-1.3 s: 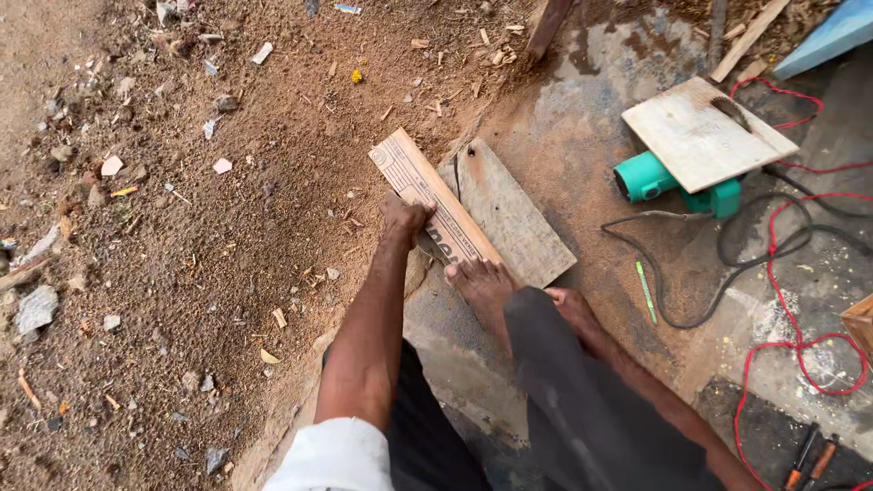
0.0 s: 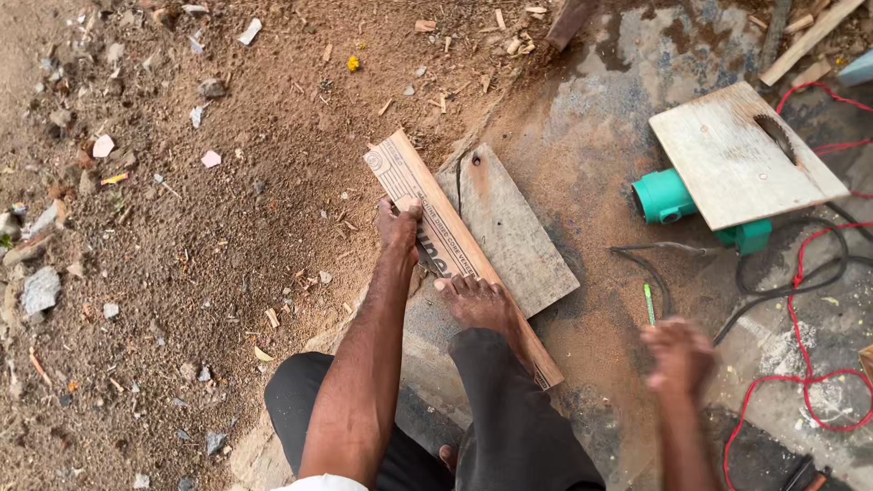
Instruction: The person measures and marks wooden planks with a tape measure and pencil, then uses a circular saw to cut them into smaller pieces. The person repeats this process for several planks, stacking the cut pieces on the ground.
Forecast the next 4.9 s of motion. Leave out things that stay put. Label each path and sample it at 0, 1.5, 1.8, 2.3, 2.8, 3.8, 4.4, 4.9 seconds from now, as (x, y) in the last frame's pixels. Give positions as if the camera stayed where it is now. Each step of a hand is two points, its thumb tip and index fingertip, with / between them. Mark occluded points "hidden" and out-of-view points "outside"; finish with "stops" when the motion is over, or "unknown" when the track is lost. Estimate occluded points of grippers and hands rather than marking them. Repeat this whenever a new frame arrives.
green circular saw with plywood base: (730, 177) (611, 317) (607, 324) (596, 317) (583, 302) (552, 259) (523, 216) (498, 171)
right hand: (669, 314)/(662, 314) (644, 362)/(644, 315) (633, 371)/(637, 325) (614, 365)/(621, 323) (597, 343)/(605, 302) (568, 289)/(577, 252) (537, 236)/(546, 198) (507, 183)/(515, 146)

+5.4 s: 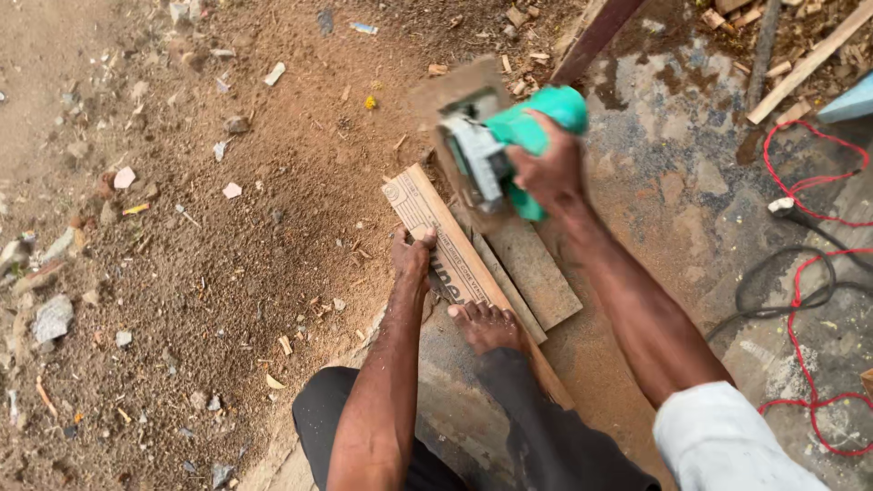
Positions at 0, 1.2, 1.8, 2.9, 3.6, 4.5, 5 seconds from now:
green circular saw with plywood base: (502, 143) (699, 229) stops
long plywood strip printed 'Super': (467, 280) (462, 302) (345, 358) outside stops
narrow weathered plank with a hole: (529, 266) (529, 266) (529, 266) (504, 330) (470, 362) (423, 328) (433, 341)
wide cracked plank with a hole: (513, 293) (513, 293) (513, 293) (513, 293) (513, 293) (478, 310) (465, 401)
left hand: (432, 232)/(421, 225) (442, 219)/(431, 219) (302, 295)/(306, 295) (457, 337)/(477, 277) (372, 330)/(421, 287) (341, 340)/(344, 323) (344, 352)/(340, 323)
right hand: (518, 149)/(527, 113) (657, 346)/(653, 339) (548, 312)/(574, 269) (577, 397)/(568, 328) (556, 406)/(574, 394) (450, 340)/(479, 278) (473, 384)/(479, 332)

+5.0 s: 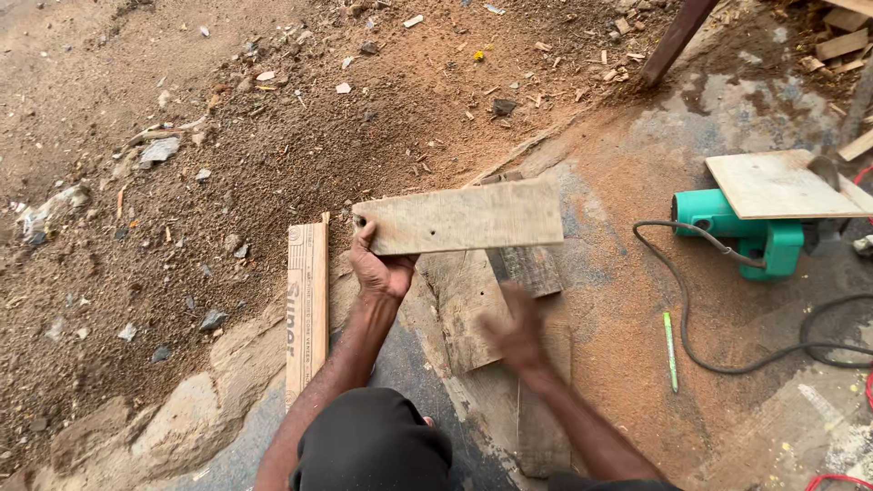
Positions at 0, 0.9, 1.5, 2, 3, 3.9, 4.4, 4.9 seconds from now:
narrow weathered plank with a hole: (460, 218) (499, 249) (465, 239) (492, 246) (497, 257) stops
wide cracked plank with a hole: (468, 303) (468, 303) (468, 303) (468, 303) (409, 288) (361, 270) stops
blue tape measure: (354, 364) (354, 364) (354, 364) (354, 364) (354, 364) (354, 364) (381, 370) hidden
left hand: (372, 225)/(378, 211) (445, 224)/(471, 233) (376, 207)/(389, 195) (424, 256)/(417, 254) (397, 311)/(400, 320) (383, 393)/(373, 370) (378, 336)/(397, 346) (568, 464)/(577, 477)
right hand: (478, 319)/(502, 276) (522, 308)/(557, 298) (560, 277)/(574, 246) (578, 251)/(579, 243) (504, 323)/(509, 294) (586, 261)/(579, 219) (607, 436)/(600, 423) outside

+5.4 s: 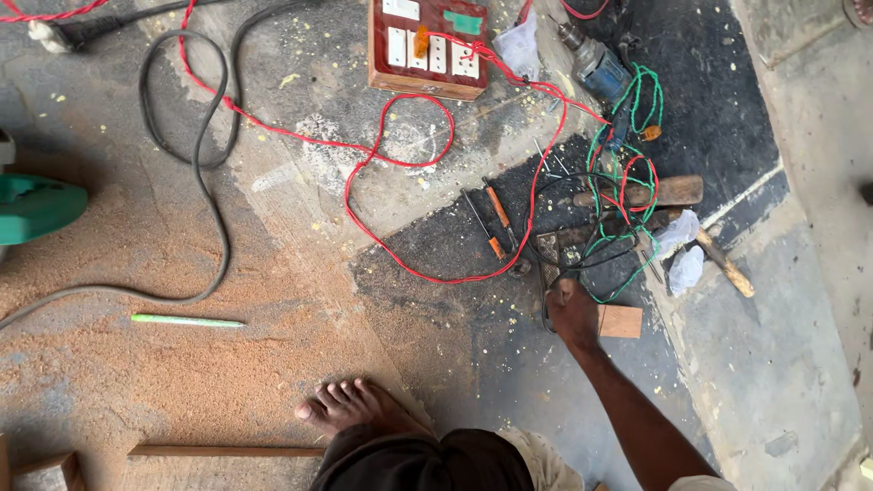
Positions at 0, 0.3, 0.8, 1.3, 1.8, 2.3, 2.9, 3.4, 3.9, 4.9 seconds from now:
light green pencil: (187, 321) (187, 321) (187, 321) (187, 321) (187, 321) (187, 321) (187, 321) (187, 321) (187, 321) (133, 300)
dark metal try square: (559, 248) (558, 242) (460, 269) (340, 302) (188, 343) outside stops
left hand: (291, 395)/(309, 375) (314, 385)/(327, 367) outside outside outside outside outside outside outside outside
right hand: (552, 289)/(563, 281) (545, 279)/(560, 272) (524, 258)/(534, 254) unknown

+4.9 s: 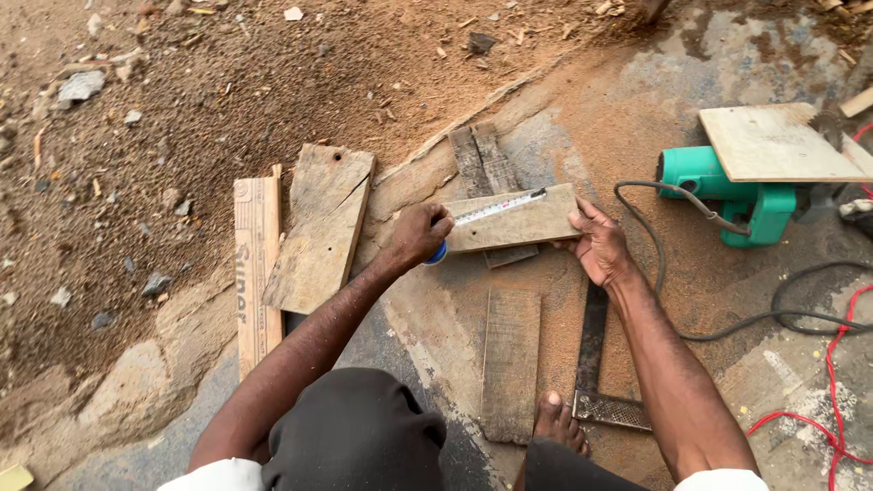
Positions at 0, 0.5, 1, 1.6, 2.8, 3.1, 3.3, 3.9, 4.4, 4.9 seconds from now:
narrow weathered plank with a hole: (491, 222) (496, 217) (496, 217) (496, 217) (496, 217) (496, 217) (496, 217) (496, 214) (508, 206) (510, 200)
blue tape measure: (434, 251) hidden hidden hidden hidden (472, 265) (427, 344) (402, 338) stops
light green pencil: (640, 299) (640, 288) (614, 252) (543, 207) (543, 202) (643, 287) (655, 337) (631, 336) stops
dark metal try square: (592, 338) (592, 338) (592, 338) (592, 338) (592, 338) (592, 338) (592, 338) (592, 338) (592, 338) (562, 328)
left hand: (452, 220)/(447, 225) (484, 215)/(481, 219) (483, 214)/(481, 215) (487, 217)/(482, 215) (487, 215)/(483, 214) (482, 238)/(482, 245) (443, 313)/(446, 313) (456, 274)/(450, 210) (468, 260)/(472, 203) (538, 394)/(558, 335)
right hand: (570, 214)/(564, 193) (626, 298)/(638, 294) (616, 260)/(603, 255) (529, 209)/(525, 206) (537, 205)/(533, 203) (629, 298)/(639, 287) (645, 351)/(672, 333) (573, 208)/(575, 200) (608, 440)/(607, 388) (559, 368)/(567, 339)

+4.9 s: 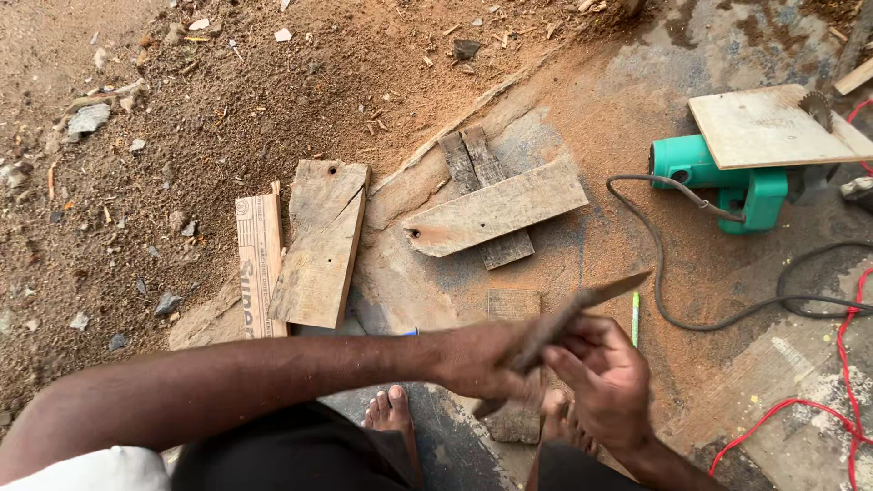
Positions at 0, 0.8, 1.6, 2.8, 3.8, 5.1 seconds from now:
green circular saw with plywood base: (753, 158) (753, 158) (753, 158) (650, 253) (611, 238) (686, 184)
dark metal try square: (559, 325) (509, 237) (517, 246) (522, 249) (522, 243) (518, 259)
left hand: (536, 391)/(555, 332) (494, 259)/(489, 175) (498, 252)/(494, 180) (501, 246)/(497, 175) (503, 243)/(499, 172) (669, 274)/(709, 228)
right hand: (558, 364)/(565, 336) (513, 273)/(515, 268) (803, 252)/(766, 252) (671, 272)/(693, 226) (613, 251)/(634, 208) (732, 250)/(724, 234)

